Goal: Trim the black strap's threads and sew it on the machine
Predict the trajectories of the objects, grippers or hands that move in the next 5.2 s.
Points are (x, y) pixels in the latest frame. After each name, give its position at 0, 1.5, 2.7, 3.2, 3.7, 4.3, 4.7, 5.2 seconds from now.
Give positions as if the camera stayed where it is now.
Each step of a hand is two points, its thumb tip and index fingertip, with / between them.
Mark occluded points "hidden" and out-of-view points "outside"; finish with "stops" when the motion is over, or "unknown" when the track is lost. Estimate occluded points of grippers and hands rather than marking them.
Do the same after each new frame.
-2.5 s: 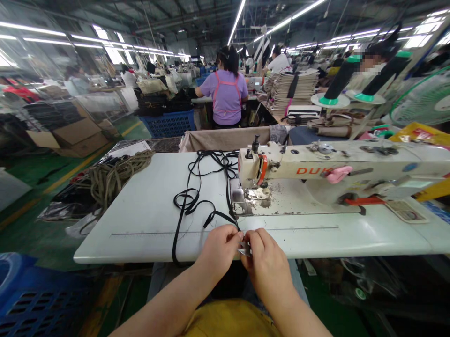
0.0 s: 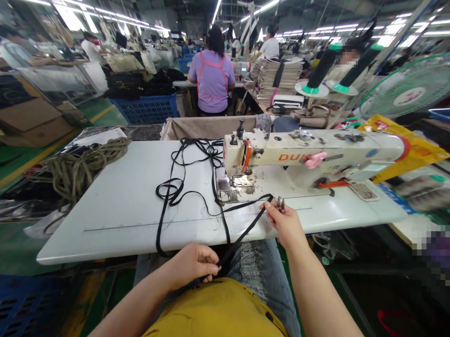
long black strap: (243, 235) hidden hidden (194, 208) (184, 201) (197, 206) (206, 207) (215, 204)
metal thread snips: (281, 204) hidden hidden hidden (298, 253) (232, 251) (250, 253) (250, 236)

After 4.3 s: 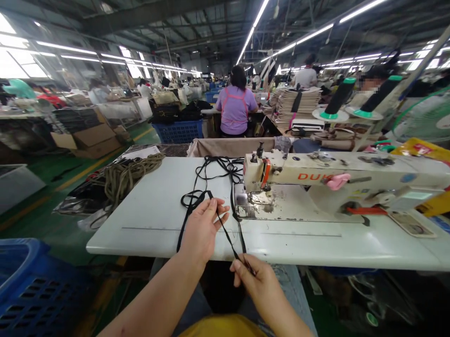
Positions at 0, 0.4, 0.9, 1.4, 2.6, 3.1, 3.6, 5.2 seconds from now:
long black strap: (218, 215) (225, 219) (233, 216) (236, 222) (241, 225) (239, 225) (238, 226) (236, 219)
metal thread snips: (249, 268) (268, 275) (268, 254) (273, 255) (271, 258) (267, 258) (272, 257) (261, 264)
left hand: (220, 198)/(221, 204) (228, 206)/(228, 212) (243, 220)/(245, 227) (252, 234)/(245, 244) (260, 240)/(249, 249) (255, 237)/(247, 246) (252, 235)/(242, 243) (249, 232)/(243, 243)
right hand: (230, 259)/(233, 273) (250, 269)/(248, 285) (248, 246)/(249, 258) (259, 248)/(256, 247) (258, 248)/(260, 259) (260, 249)/(252, 247) (262, 245)/(257, 250) (248, 260)/(244, 271)

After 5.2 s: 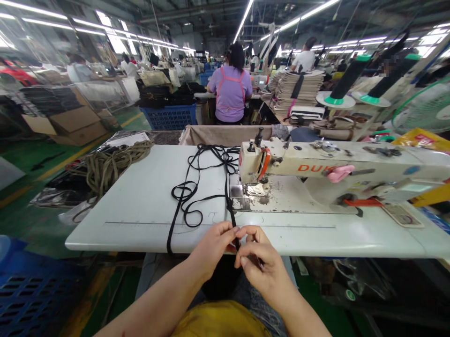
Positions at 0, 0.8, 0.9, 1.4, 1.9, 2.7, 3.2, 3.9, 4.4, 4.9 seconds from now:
long black strap: (231, 213) (223, 207) (225, 207) (194, 210) (231, 220) (224, 215) (227, 216) (227, 219) (230, 222) (231, 223)
metal thread snips: (256, 261) (246, 269) (247, 260) (269, 283) (262, 261) (250, 267) (258, 245) (246, 245) (242, 258) (253, 267)
left hand: (244, 227)/(237, 238) (237, 221)/(236, 231) (235, 218)/(236, 230) (189, 174)/(192, 186) (231, 203)/(231, 211) (240, 227)/(235, 228) (243, 232)/(239, 230) stops
right hand: (242, 257)/(238, 268) (237, 255)/(237, 270) (236, 251)/(237, 266) (250, 278)/(252, 296) (244, 253)/(242, 243) (260, 257)/(250, 242) (255, 250)/(252, 240) (251, 252)/(250, 239) (247, 260)/(243, 253) (246, 252)/(242, 245)

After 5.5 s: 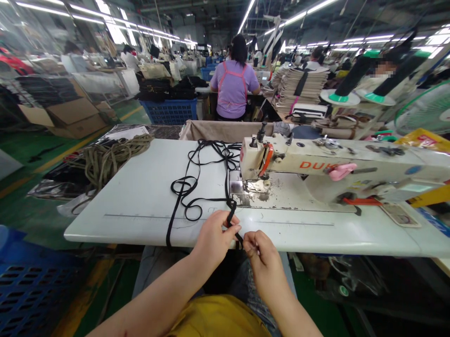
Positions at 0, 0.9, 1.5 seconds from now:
long black strap: (230, 217) (257, 241) (269, 255)
metal thread snips: (257, 251) (292, 222) (347, 236)
left hand: (237, 225)/(236, 224) (250, 259)/(248, 263) (219, 275)/(216, 277)
right hand: (250, 242)/(245, 246) (271, 226)/(274, 223) (326, 232)/(334, 233)

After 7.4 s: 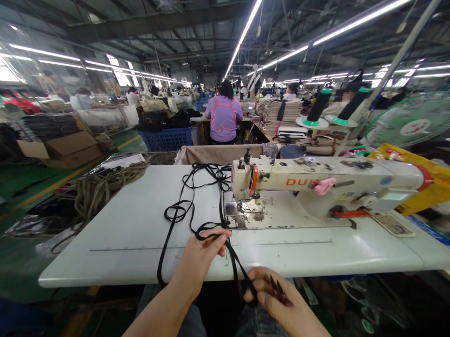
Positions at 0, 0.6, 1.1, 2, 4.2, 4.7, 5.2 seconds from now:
long black strap: (226, 243) (227, 251) (229, 253) (228, 256) (225, 246) (221, 244) (220, 245)
metal thread snips: (278, 291) (271, 279) (269, 281) (268, 281) (253, 295) (246, 278) (254, 271)
left hand: (227, 232)/(228, 233) (245, 254)/(241, 255) (247, 261)/(242, 264) (252, 265)/(242, 264) unknown
right hand: (256, 293)/(249, 287) (250, 268)/(246, 272) (256, 269)/(253, 282) (257, 271)/(255, 285) (236, 300)/(240, 305) (231, 281)/(234, 294) (240, 270)/(240, 280)

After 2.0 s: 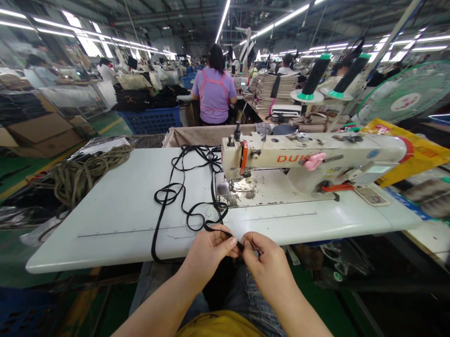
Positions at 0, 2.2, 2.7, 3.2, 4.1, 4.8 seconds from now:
long black strap: (219, 231) (215, 223) (212, 221) (210, 222) (211, 214) (212, 218)
metal thread snips: (257, 250) (242, 263) (237, 249) (244, 242) (249, 252) (249, 269)
right hand: (247, 242)/(245, 254) (227, 268)/(230, 272) (222, 253)/(225, 263) (231, 243)/(231, 251) (229, 251)/(220, 250) (236, 255)/(233, 263)

